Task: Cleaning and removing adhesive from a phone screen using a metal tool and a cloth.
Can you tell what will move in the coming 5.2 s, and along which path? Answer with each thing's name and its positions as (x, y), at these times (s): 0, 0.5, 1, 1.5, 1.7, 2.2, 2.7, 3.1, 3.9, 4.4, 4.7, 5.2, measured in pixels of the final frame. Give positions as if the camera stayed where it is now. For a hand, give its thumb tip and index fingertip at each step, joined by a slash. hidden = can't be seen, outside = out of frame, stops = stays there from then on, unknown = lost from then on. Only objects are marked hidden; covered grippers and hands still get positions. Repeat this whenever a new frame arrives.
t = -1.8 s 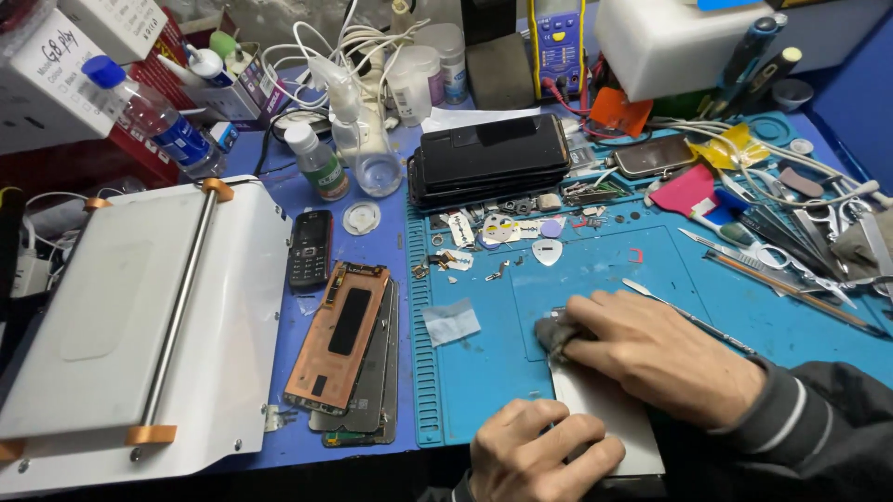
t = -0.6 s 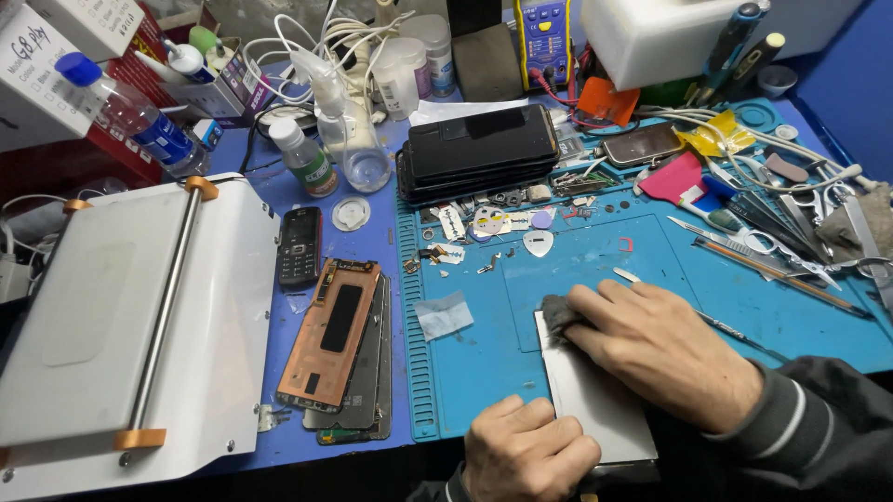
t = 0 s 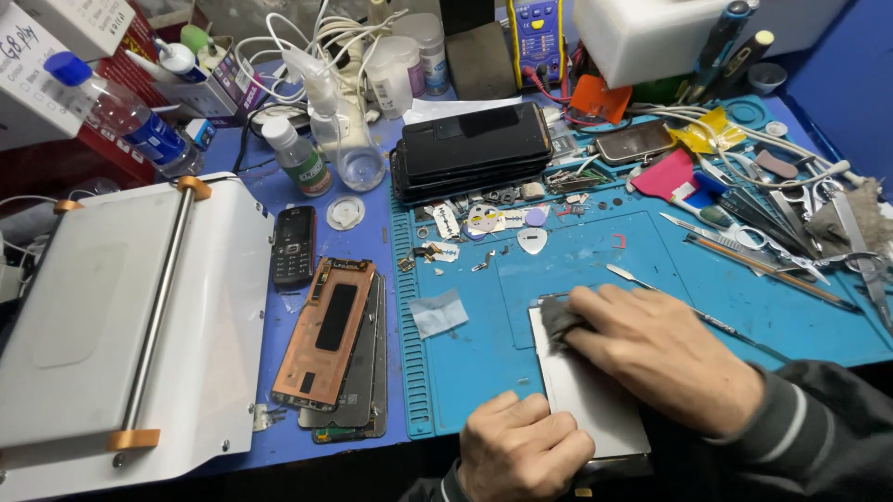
silver-backed phone screen: (587, 378) (584, 375) (582, 369) (576, 369) (574, 364) (576, 373) (538, 377) (536, 366) (577, 349) (595, 363) (589, 349) (575, 359)
gray rag: (561, 318) outside (714, 399) (629, 308) (576, 402) (707, 296) (756, 275) (761, 275) (750, 291) (775, 291) (739, 293) (739, 293)
metal spatula tool: (698, 314) (698, 314) (698, 314) (698, 314) (698, 314) (698, 314) (698, 314) (698, 314) (698, 314) (698, 314) (686, 293) (767, 324)
left hand: (588, 438)/(556, 460) (566, 410)/(554, 456) (565, 407)/(576, 439) (566, 410)/(556, 453) (568, 410)/(558, 455) (579, 437)/(585, 435) (471, 420)/(478, 378) (568, 423)/(526, 331) (582, 417)/(561, 313) (595, 400)/(569, 335) (630, 401)/(609, 363) (623, 377)/(633, 367)
right hand: (584, 342)/(581, 341) outside (732, 424)/(707, 404) (639, 321)/(616, 308) (614, 413)/(607, 400) (696, 313)/(703, 315) (723, 288)/(737, 284) (723, 287)/(731, 282) (709, 283)/(724, 278) (741, 281)/(753, 272) (681, 312)/(698, 310) (747, 339)/(772, 331)

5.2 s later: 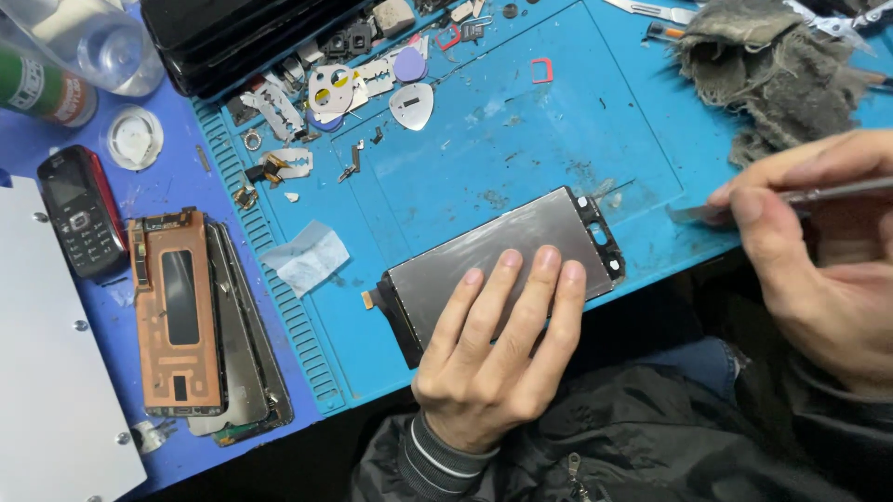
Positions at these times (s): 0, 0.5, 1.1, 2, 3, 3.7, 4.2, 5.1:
metal spatula tool: (802, 198) (773, 336) (736, 371) (732, 385) (735, 376) (727, 386) (734, 368) (744, 380)
right hand: (754, 173)/(799, 153) (705, 299)/(681, 276) (681, 339)/(661, 317) (678, 331)/(658, 331) (663, 340)/(665, 304) (673, 334)/(653, 310) (658, 328)/(662, 298) (684, 334)/(657, 297)

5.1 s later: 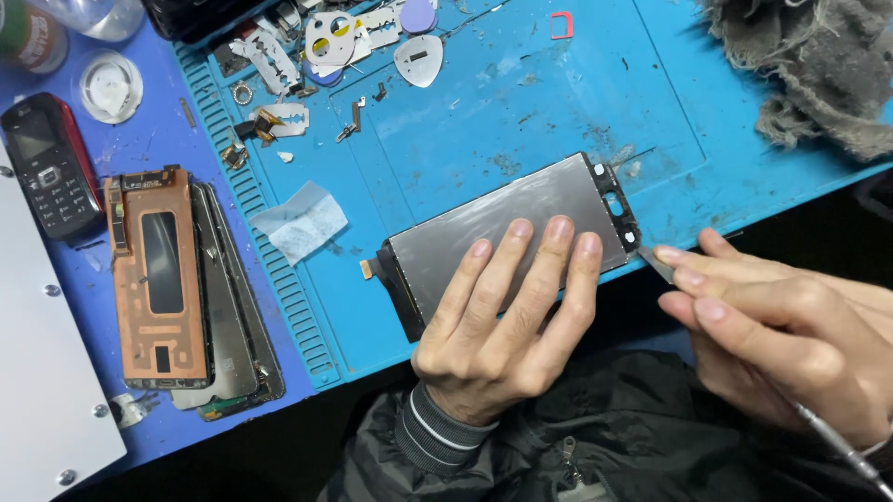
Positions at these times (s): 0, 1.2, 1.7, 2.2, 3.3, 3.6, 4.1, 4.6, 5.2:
metal spatula tool: (770, 379) (767, 353) (768, 345) (767, 348) (782, 347) (766, 356) (758, 345) (748, 352) (761, 352)
right hand: (701, 324)/(677, 286) (674, 295)/(691, 271) (675, 293)/(693, 268) (694, 315)/(697, 269) (681, 281)/(696, 265) (662, 278)/(673, 276) (659, 273)/(677, 268) (647, 265)/(670, 269) (676, 288)/(674, 264)

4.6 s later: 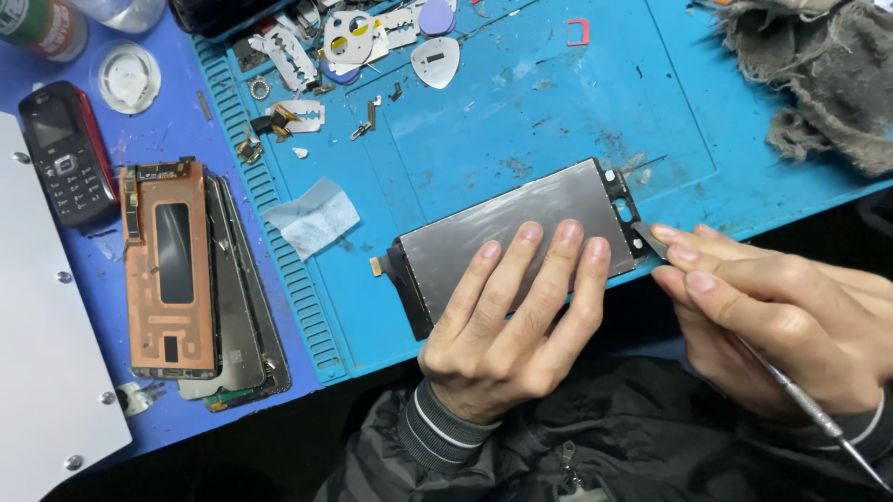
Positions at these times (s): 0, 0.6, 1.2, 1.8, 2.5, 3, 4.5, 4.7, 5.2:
silver-backed phone screen: (509, 245) (511, 246) (511, 249) (511, 251) (509, 248) (509, 249) (530, 258) (521, 260) (509, 257)
metal spatula tool: (756, 354) (767, 356) (775, 353) (784, 333) (778, 326) (784, 312) (758, 266) (714, 219) (719, 239)
left hand: (592, 264)/(603, 248) (591, 263)/(605, 247) (593, 268)/(608, 251) (593, 267)/(608, 252) (591, 265)/(604, 251) (591, 264)/(606, 251) (617, 277)/(628, 266) (608, 266)/(621, 269) (592, 281)/(608, 259)
right hand: (657, 267)/(681, 271) (682, 293)/(682, 268) (660, 263)/(690, 284) (671, 252)/(710, 277) (682, 246)/(707, 272) (688, 244)/(712, 261) (699, 240)/(684, 225) (680, 207)/(648, 204) (682, 222)/(665, 206)

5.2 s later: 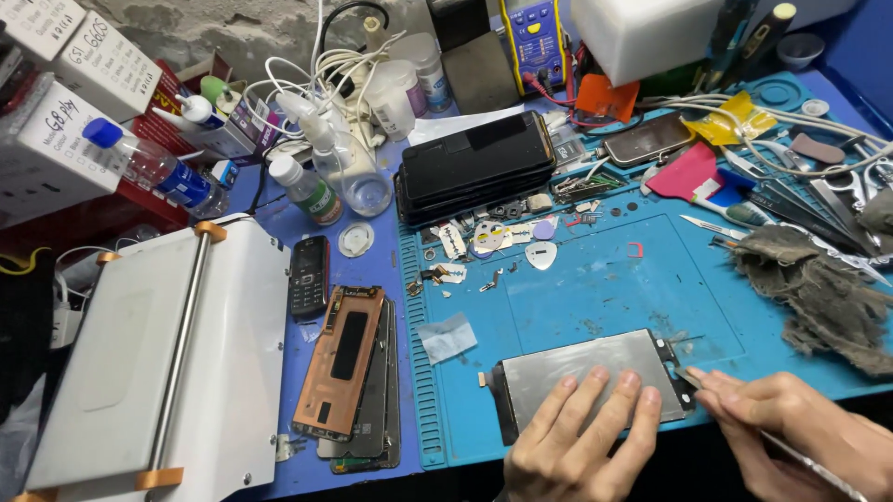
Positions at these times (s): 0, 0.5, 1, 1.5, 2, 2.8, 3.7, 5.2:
metal spatula tool: (774, 441) (782, 444) (785, 453) (789, 454) (822, 459) (819, 445) (827, 496) (805, 464)
left hand: (647, 411)/(658, 397) (646, 409)/(656, 396) (641, 413)/(651, 398) (644, 411)/(652, 403) (639, 416)/(651, 403) (645, 408)/(657, 400) (646, 410)/(655, 400) (688, 441)/(607, 329)
right hand: (738, 422)/(717, 402) (730, 419)/(727, 390) (720, 414)/(729, 407) (763, 457)/(729, 408) (715, 397)/(733, 407) (729, 398)/(751, 412) (722, 426)/(716, 409) (701, 418)/(735, 425)

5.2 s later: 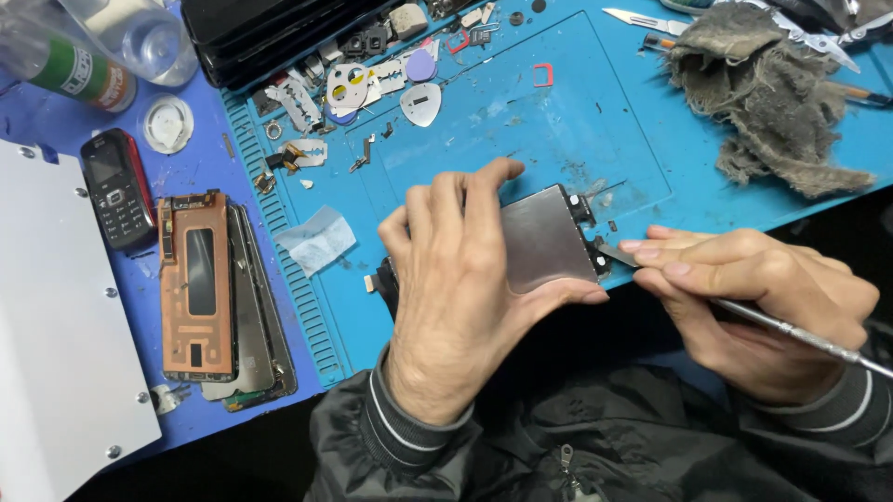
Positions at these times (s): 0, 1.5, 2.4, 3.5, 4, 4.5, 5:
silver-backed phone screen: (495, 254) (478, 264) (434, 261) (423, 263) stops
metal spatula tool: (746, 311) (726, 255) (715, 184) (629, 208) (639, 207) (633, 205) (637, 192)
left hand: (613, 300)/(516, 175) (530, 270)/(545, 256) (485, 272)/(496, 232) (472, 259)/(479, 247) stops
right hand: (629, 271)/(670, 276) (642, 223)/(660, 238) (610, 183)/(637, 174) (540, 193)/(580, 209) (557, 189)/(597, 205) (544, 184)/(588, 205) (552, 179)/(595, 195)

